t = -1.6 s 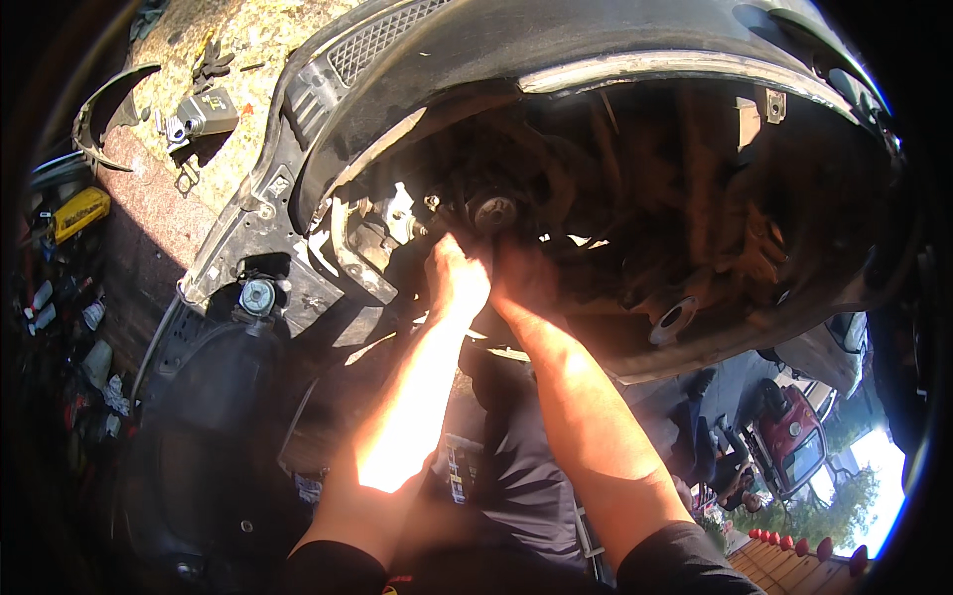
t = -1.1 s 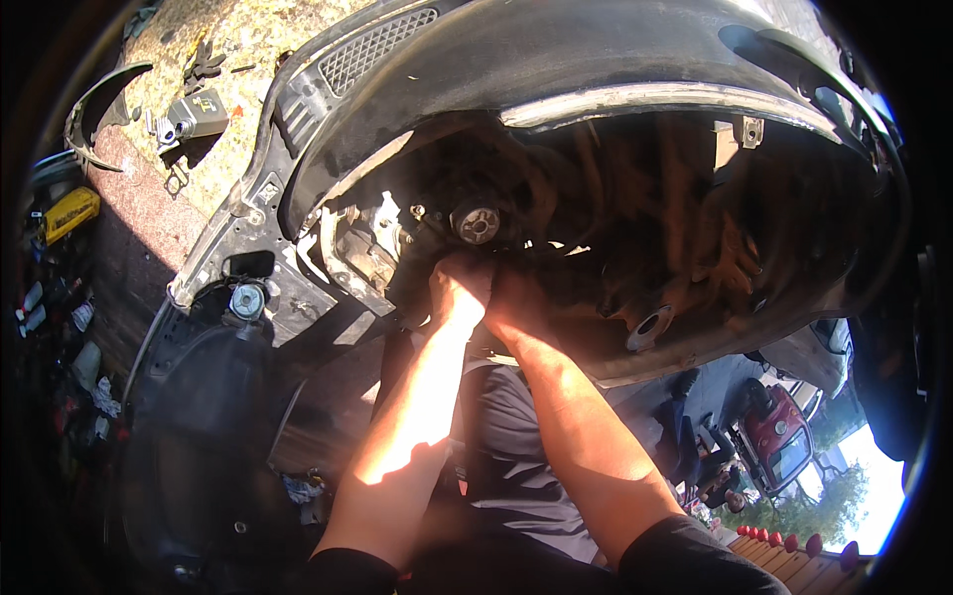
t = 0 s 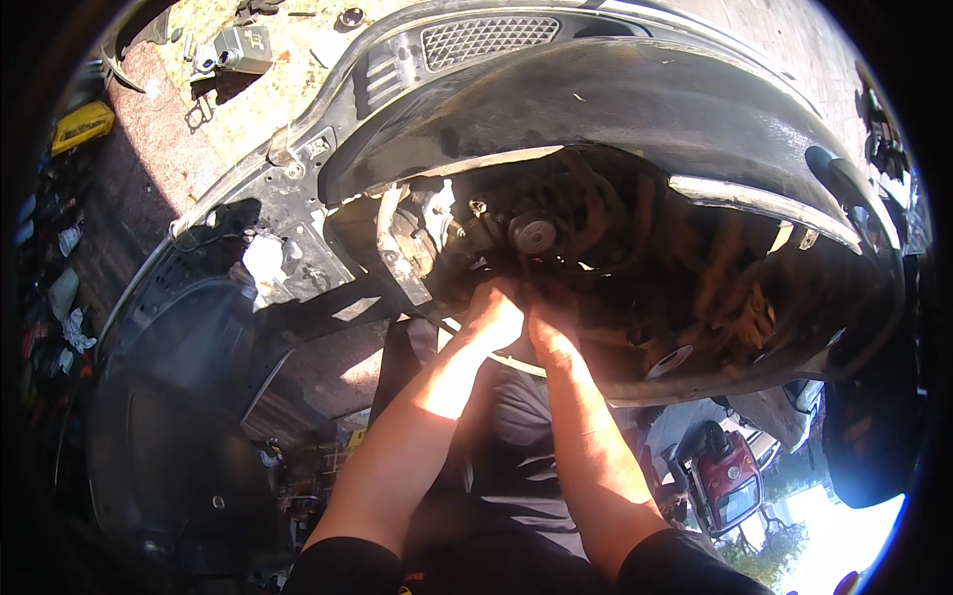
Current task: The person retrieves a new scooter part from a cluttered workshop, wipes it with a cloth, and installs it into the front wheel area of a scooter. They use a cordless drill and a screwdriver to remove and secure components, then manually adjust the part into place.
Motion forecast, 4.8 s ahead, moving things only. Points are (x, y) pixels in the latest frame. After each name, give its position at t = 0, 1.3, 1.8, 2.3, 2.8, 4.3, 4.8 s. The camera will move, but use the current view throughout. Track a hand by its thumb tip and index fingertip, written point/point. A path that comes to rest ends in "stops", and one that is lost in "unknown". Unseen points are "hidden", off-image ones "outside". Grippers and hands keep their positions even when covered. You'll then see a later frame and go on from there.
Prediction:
left hand: (524, 293)/(521, 293) (499, 194)/(486, 206) (483, 172)/(473, 178) (500, 182)/(493, 194) (491, 192)/(475, 192) (463, 195)/(460, 194) (467, 203)/(458, 201)
right hand: (526, 285)/(522, 283) (553, 184)/(557, 158) (569, 178)/(554, 146) (547, 171)/(544, 154) (550, 181)/(558, 193) (546, 186)/(537, 168) (550, 185)/(540, 161)

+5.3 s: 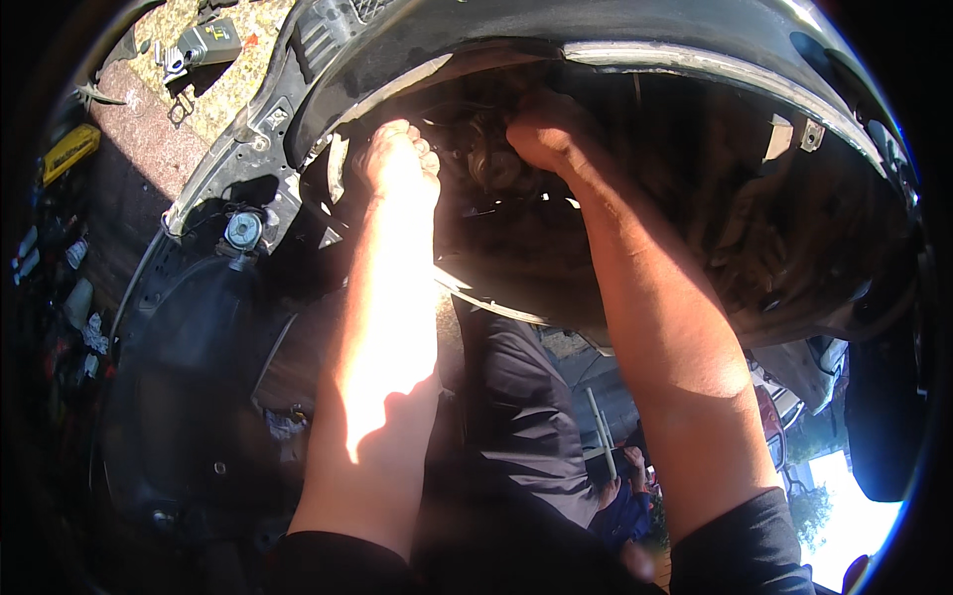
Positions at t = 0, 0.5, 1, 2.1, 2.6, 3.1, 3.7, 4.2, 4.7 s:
carburetor with round metal cap: (496, 167) (497, 168) hidden (487, 213) hidden hidden hidden hidden hidden
left hand: (403, 124)/(401, 132) (465, 105)/(468, 117) (507, 116)/(509, 113) (350, 351)/(344, 339) (355, 471)/(344, 457) (300, 486)/(297, 479) (244, 494)/(244, 491) (174, 490)/(169, 483) (185, 460)/(188, 456)
right hand: (521, 131)/(510, 117) (533, 116)/(537, 110) (547, 114)/(550, 107) (458, 401)/(460, 378) (343, 473)/(341, 460) (355, 447)/(356, 425) (388, 414)/(400, 410) (309, 421)/(324, 427) (123, 404)/(123, 397)

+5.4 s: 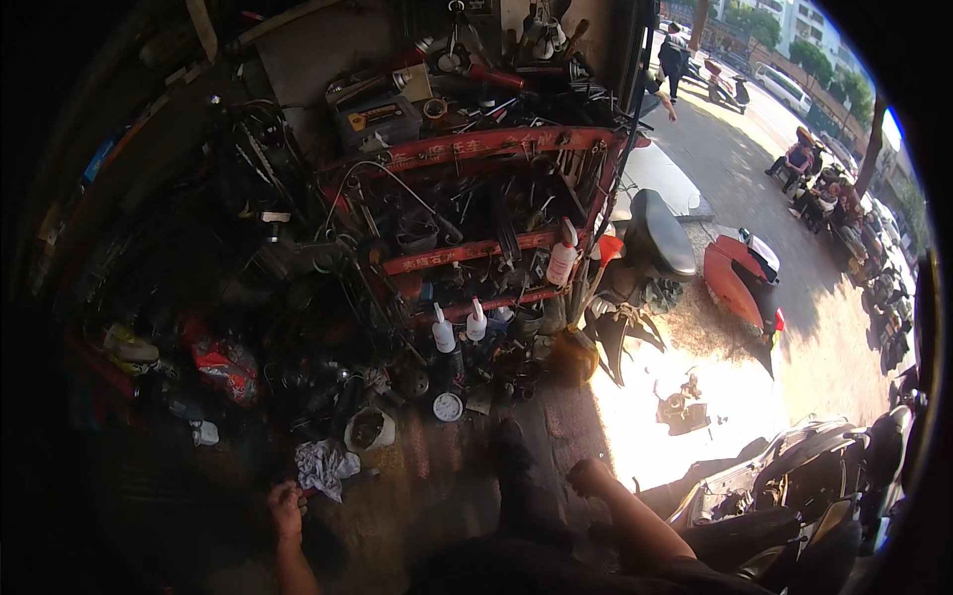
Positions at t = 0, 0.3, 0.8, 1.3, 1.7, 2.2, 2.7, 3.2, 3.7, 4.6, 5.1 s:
small open-end wrench: hidden (546, 205) (553, 212) (542, 207) (594, 374) outside outside outside outside (831, 525) (820, 482)
left hand: (292, 492)/(292, 484) (378, 513)/(375, 514) (372, 487)/(371, 492) (377, 483)/(379, 488) (392, 408)/(391, 412) (549, 479)/(548, 480) outside outside outside outside (791, 495)/(786, 491)
right hand: (568, 474)/(571, 484) (550, 350)/(551, 352) (539, 225)/(543, 228) (527, 228)/(534, 235) (572, 376)/(570, 371) outside outside outside outside (825, 524)/(824, 522) (815, 483)/(813, 482)

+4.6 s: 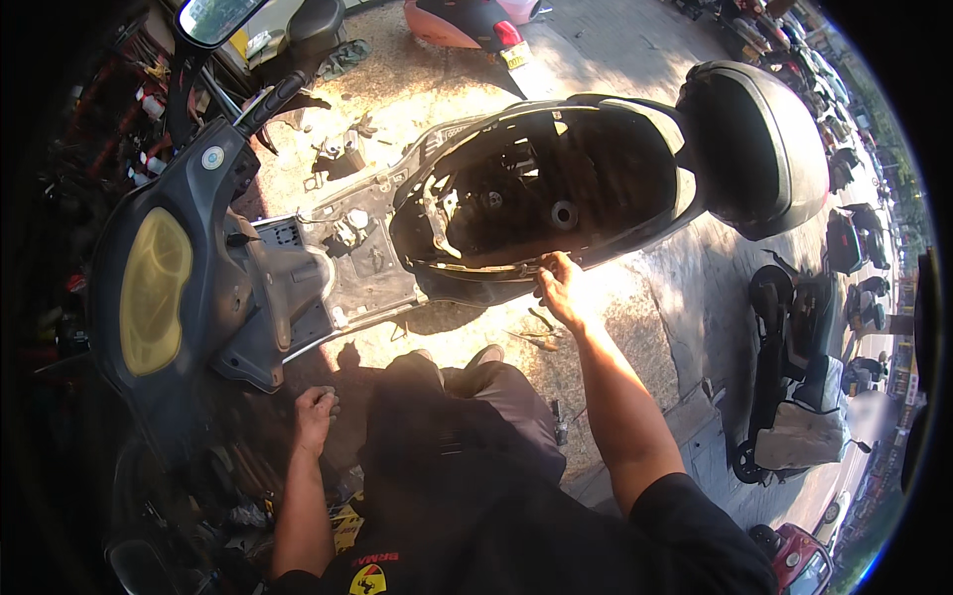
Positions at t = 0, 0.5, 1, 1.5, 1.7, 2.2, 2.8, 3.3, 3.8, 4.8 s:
small open-end wrench: (536, 266) (511, 190) (501, 176) hidden hidden hidden (496, 193) (499, 193) (502, 192) (509, 190)
carburetor with round metal cap: (493, 199) (493, 199) (493, 199) (493, 199) (482, 191) stops
left hand: (331, 393)/(334, 390) (471, 215)/(467, 212) (481, 212)/(473, 209) (475, 209)/(477, 207) (492, 201)/(491, 205) (497, 196)/(494, 204) (483, 196)/(486, 206) (493, 206)/(488, 208) (495, 197)/(494, 205) (488, 208)/(486, 214)
right hand: (541, 267)/(538, 263) (517, 191)/(513, 190) (496, 178)/(495, 173) (495, 182)/(497, 180) (491, 179)/(495, 181) (496, 180)/(496, 179) (501, 203)/(498, 192) (505, 201)/(500, 192) (499, 182)/(502, 187) (514, 196)/(513, 191)

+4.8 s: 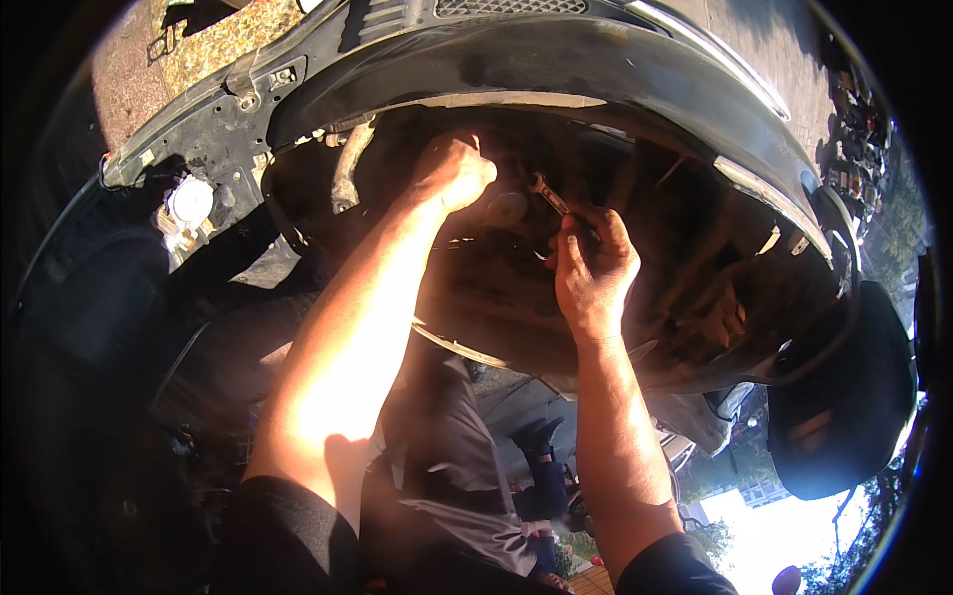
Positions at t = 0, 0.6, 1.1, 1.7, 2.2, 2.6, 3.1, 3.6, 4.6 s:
small open-end wrench: (555, 201) (566, 194) (552, 258) (570, 253) (584, 239) stops
left hand: (483, 172)/(472, 176) (470, 154)/(457, 164) (442, 162)/(429, 166) (464, 147)/(450, 150) (472, 148)/(451, 146) (464, 148)/(442, 152) (460, 143)/(441, 143) (464, 144)/(438, 145) (457, 150)/(439, 145)
right hand: (560, 226)/(564, 213) (584, 200)/(585, 205) (535, 163)/(537, 138) (525, 162)/(536, 108) (524, 162)/(532, 163) stops

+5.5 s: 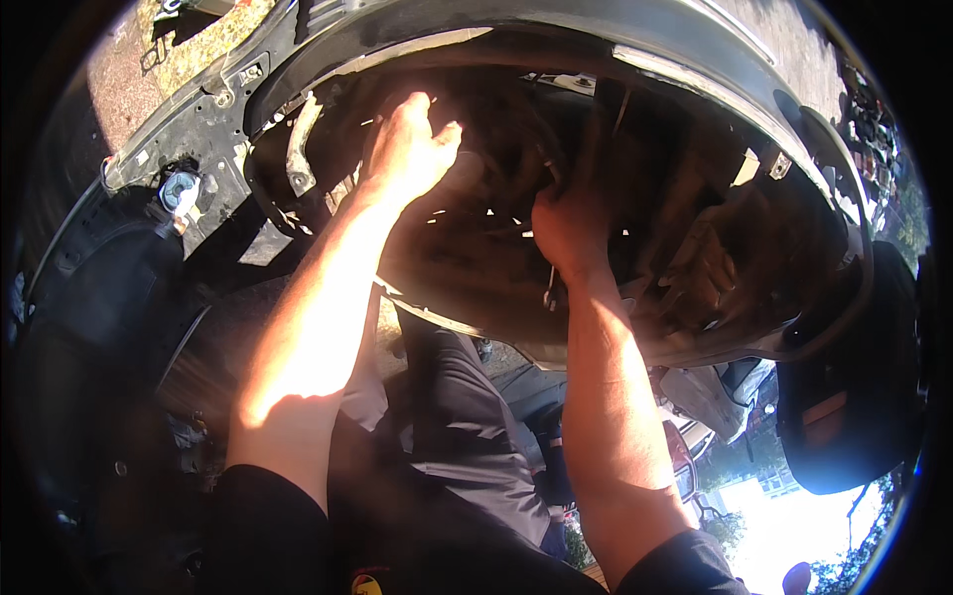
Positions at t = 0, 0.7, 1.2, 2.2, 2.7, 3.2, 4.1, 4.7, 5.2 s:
small open-end wrench: (551, 283) (450, 267) (440, 258) (400, 349) hidden hidden hidden hidden hidden
orange-handled screwdriver: hidden hidden hidden hidden (482, 272) (454, 273) (613, 251) (540, 224) (534, 225)
left hand: (455, 125)/(423, 119) (454, 156)/(428, 130) (477, 163)/(454, 114) (447, 144)/(413, 117) (388, 82)/(370, 47) (390, 115)/(370, 64) (469, 162)/(440, 126) (469, 176)/(441, 137) (471, 161)/(446, 129)
right hand: (561, 158)/(568, 152) (487, 203)/(511, 161) (471, 175)/(460, 187) (401, 357)/(408, 342) (433, 315)/(440, 305) (456, 286)/(461, 281) (613, 265)/(602, 255) (544, 223)/(538, 227) (537, 226)/(533, 231)

